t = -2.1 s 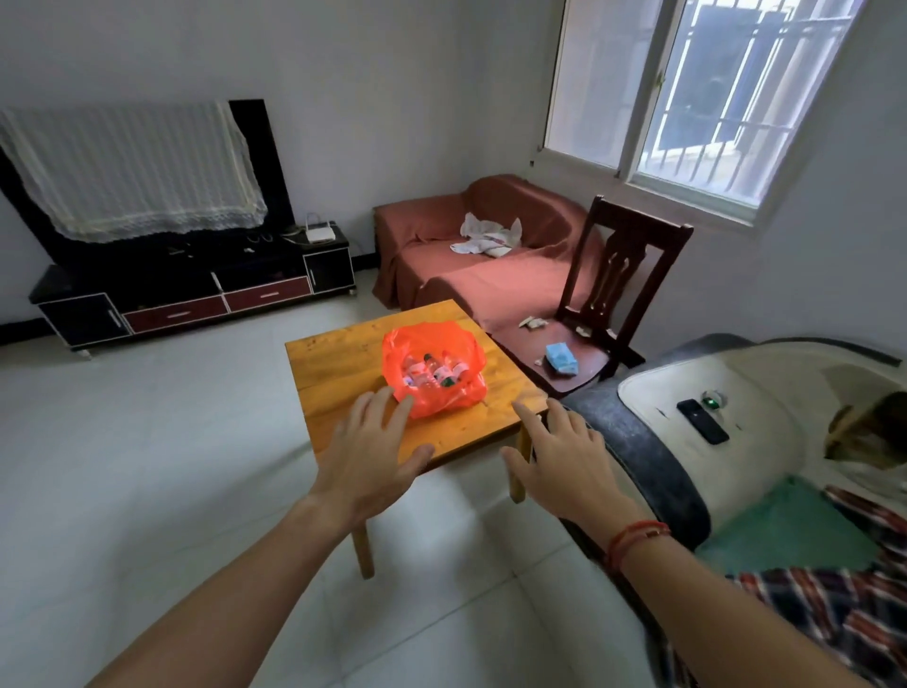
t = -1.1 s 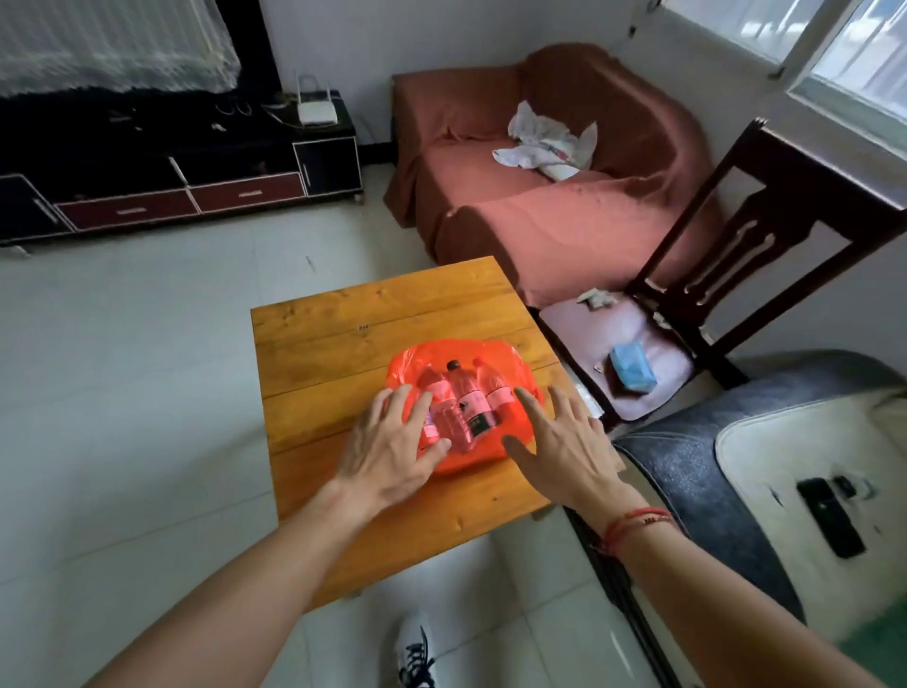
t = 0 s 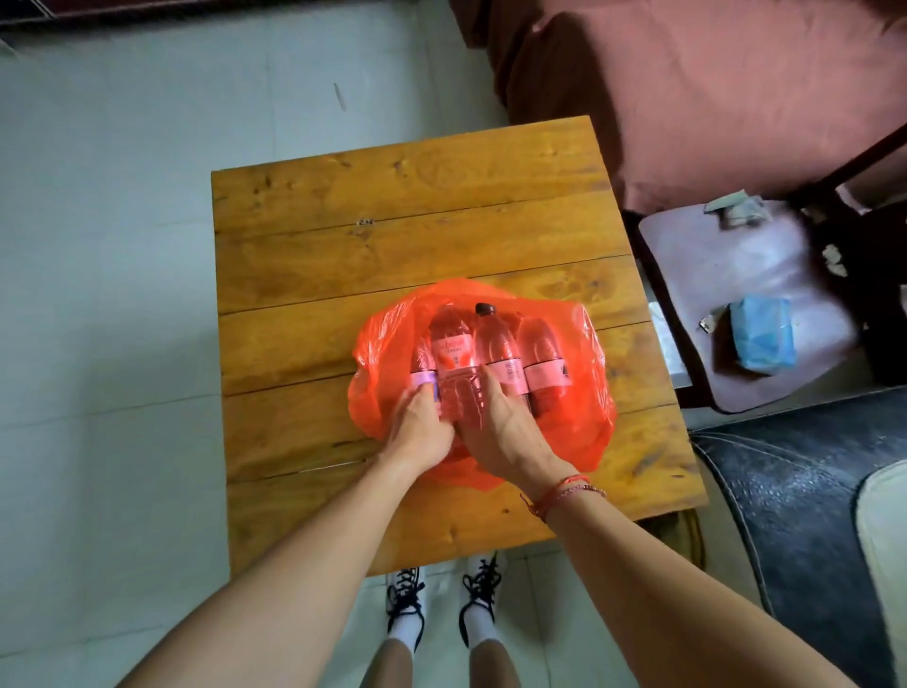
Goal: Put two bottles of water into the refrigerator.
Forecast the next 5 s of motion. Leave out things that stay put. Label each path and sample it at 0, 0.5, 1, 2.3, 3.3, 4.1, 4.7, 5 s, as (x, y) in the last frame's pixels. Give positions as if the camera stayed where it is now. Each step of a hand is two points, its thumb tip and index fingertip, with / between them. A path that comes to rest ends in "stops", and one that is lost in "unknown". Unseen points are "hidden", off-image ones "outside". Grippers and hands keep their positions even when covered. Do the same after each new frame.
red-capped water bottle: (424, 380) (425, 393) (425, 406) (542, 356) hidden hidden hidden hidden
white-capped water bottle: (458, 365) (459, 377) (456, 392) (648, 376) hidden hidden hidden hidden
left hand: (439, 415)/(443, 400) (444, 398)/(433, 395) (429, 398)/(437, 407) (574, 476)/(550, 391) unknown
right hand: (462, 402)/(476, 379) (442, 400)/(465, 375) (435, 403)/(470, 383) (658, 546)/(617, 435) unknown

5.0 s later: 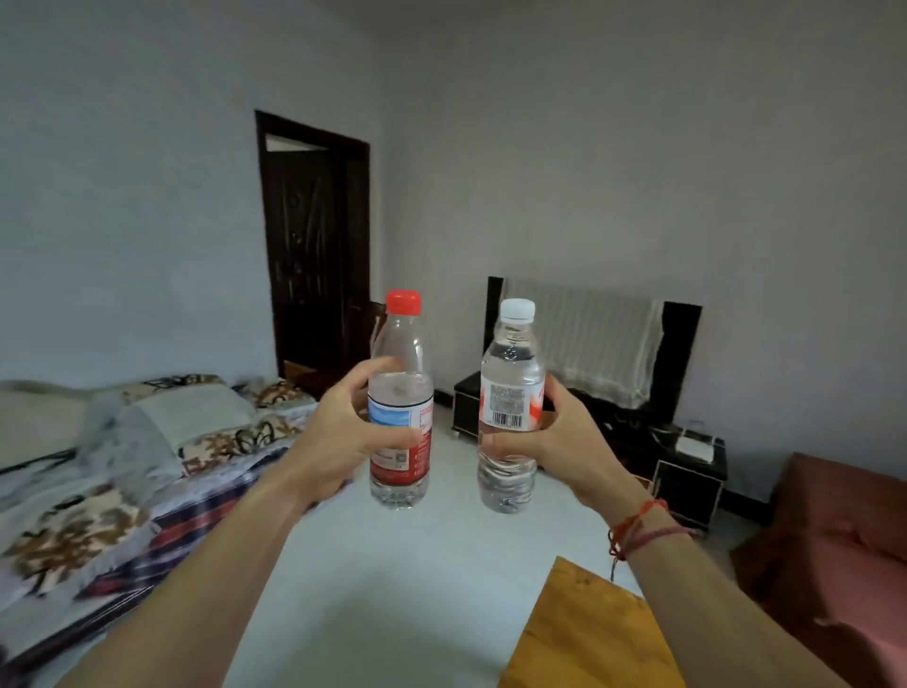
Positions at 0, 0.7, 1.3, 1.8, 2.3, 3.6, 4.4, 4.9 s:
red-capped water bottle: (401, 401) outside hidden hidden hidden hidden hidden hidden
white-capped water bottle: (512, 407) outside hidden hidden hidden hidden hidden hidden
left hand: (420, 446)/(409, 369) outside unknown
right hand: (489, 454)/(505, 399) outside unknown

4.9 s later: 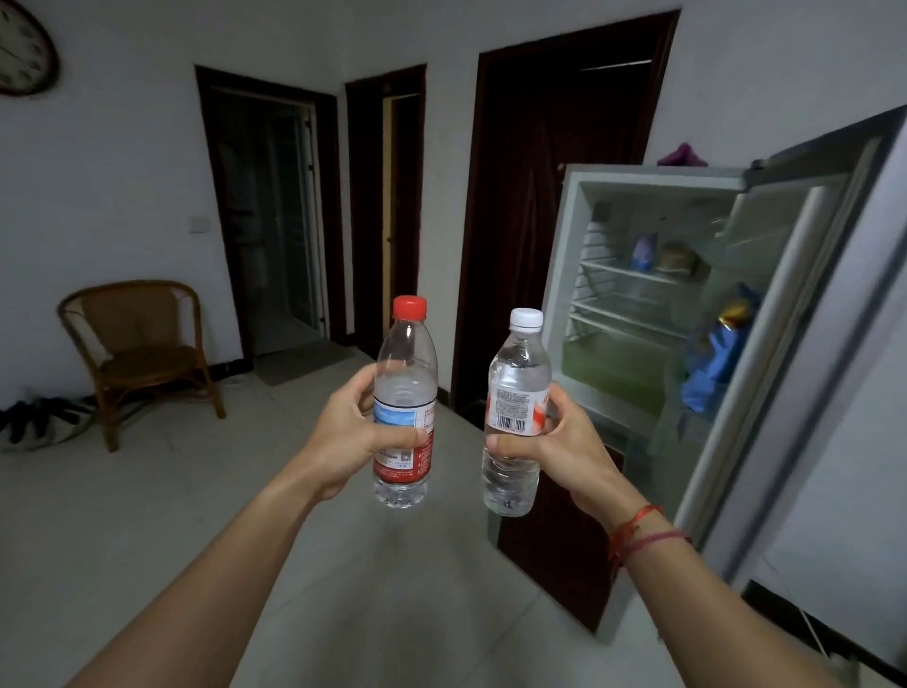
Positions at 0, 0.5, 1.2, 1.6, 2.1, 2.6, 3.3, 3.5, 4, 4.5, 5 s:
red-capped water bottle: (405, 404) (409, 308) (497, 276) (547, 274) (569, 276) (570, 285) (599, 303) (612, 316) (628, 350) (635, 375) (636, 397)
white-capped water bottle: (517, 413) (475, 325) (540, 294) (589, 298) (612, 321) (610, 348) (635, 376) (644, 389) (656, 430) (653, 449) (655, 490)
left hand: (419, 441)/(409, 371) (417, 328)/(413, 293) (499, 295)/(503, 273) (549, 303)/(560, 282) (586, 322)/(607, 301) (595, 347)/(621, 326) (618, 369)/(644, 345) (624, 381)/(652, 360) (633, 416)/(662, 395) (633, 442)/(671, 432) (630, 468)/(671, 456)
right hand: (491, 450)/(511, 402) (456, 343)/(470, 316) (524, 304)/(539, 286) (571, 309)/(589, 296) (594, 329)/(620, 322) (594, 357)/(627, 353) (615, 381)/(651, 382) (623, 395)/(661, 393) (631, 430)/(670, 437) (629, 443)/(671, 460) (627, 485)/(665, 502)

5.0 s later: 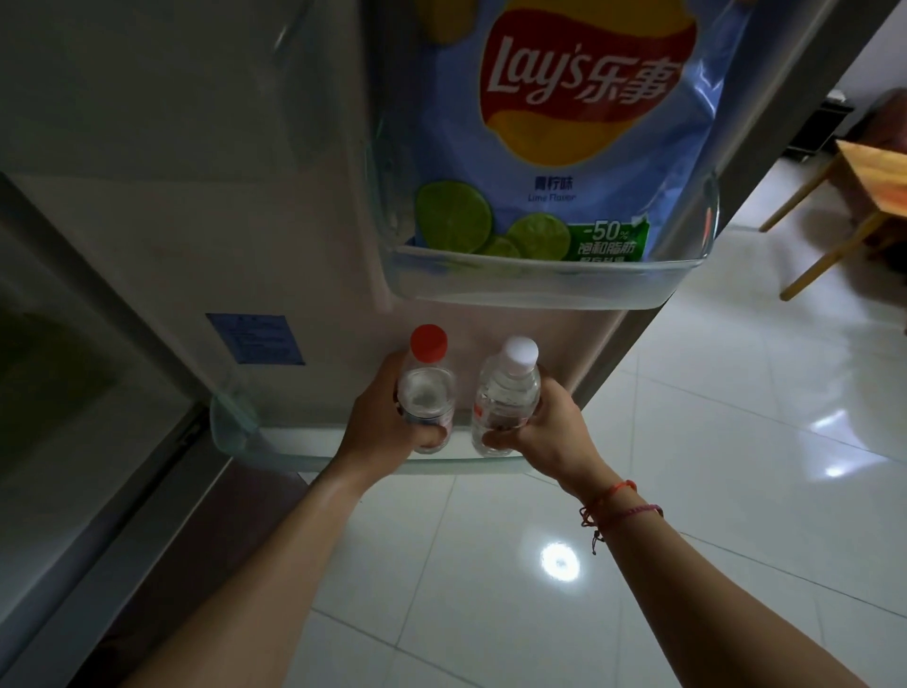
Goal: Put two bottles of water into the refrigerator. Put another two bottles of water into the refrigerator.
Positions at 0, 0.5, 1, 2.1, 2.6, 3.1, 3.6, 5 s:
red-capped water bottle: (427, 392) (442, 393) (444, 395) (436, 581) (436, 581) (436, 581) (436, 581) hidden
white-capped water bottle: (506, 397) (511, 398) (511, 396) (515, 444) (515, 444) (515, 444) (515, 444) hidden
left hand: (449, 438)/(429, 365) (460, 437)/(438, 367) (460, 438)/(440, 369) (439, 473)/(388, 384) (453, 557)/(369, 387) (579, 577)/(502, 384) outside outside
right hand: (484, 443)/(507, 387) (496, 438)/(519, 388) (495, 437)/(520, 384) (513, 450)/(554, 374) (553, 515)/(600, 390) (732, 561)/(785, 409) outside outside

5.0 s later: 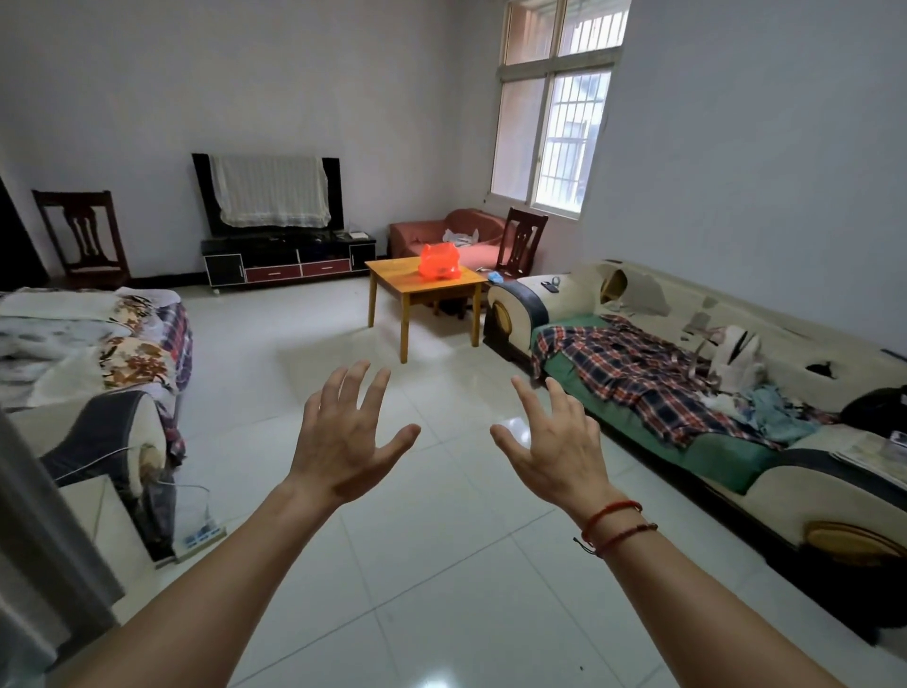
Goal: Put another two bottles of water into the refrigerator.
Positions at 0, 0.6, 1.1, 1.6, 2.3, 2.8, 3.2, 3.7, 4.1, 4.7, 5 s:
left hand: (412, 424)/(382, 375) (413, 315)/(396, 293) (444, 278)/(431, 266) (450, 256)/(438, 247) (444, 233)/(436, 228) (451, 224)/(443, 220) (448, 218)/(439, 216) (437, 224)/(430, 222) (434, 225)/(428, 224) (440, 230)/(434, 233) (439, 242)/(434, 243)
right hand: (497, 422)/(520, 373) (462, 314)/(478, 289) (477, 283)/(488, 268) (476, 261)/(484, 250) (463, 237)/(470, 229) (468, 229)/(473, 221) (464, 225)/(468, 219) (451, 226)/(454, 220) (448, 228)/(452, 223) (447, 234)/(447, 229) (444, 245)/(443, 242)

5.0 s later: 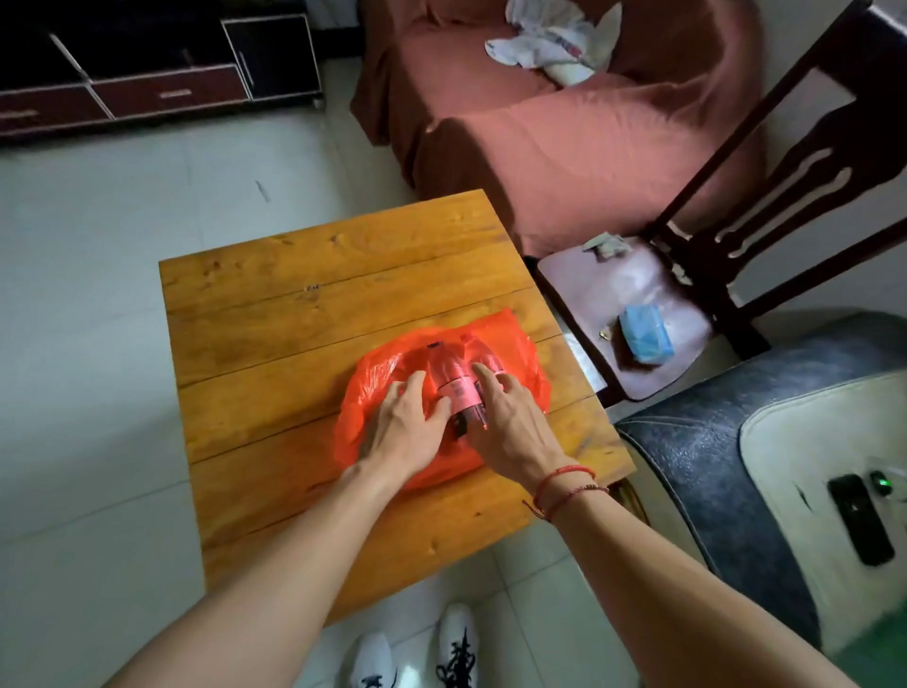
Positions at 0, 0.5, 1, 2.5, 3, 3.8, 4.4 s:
green-capped water bottle: (455, 386) (452, 384) (457, 379) (445, 413) (415, 371) hidden hidden
red-capped water bottle: (489, 372) (485, 376) (488, 372) (484, 394) (486, 358) outside hidden
red plastic bag: (442, 399) (439, 401) (467, 391) (450, 432) stops
left hand: (446, 395)/(424, 366) (465, 398)/(447, 394) (496, 393)/(454, 392) (459, 437)/(446, 402) (455, 403)/(407, 348) unknown
right hand: (475, 417)/(476, 359) (467, 401)/(481, 356) (489, 396)/(507, 366) (479, 425)/(494, 403) (458, 406)/(481, 348) unknown

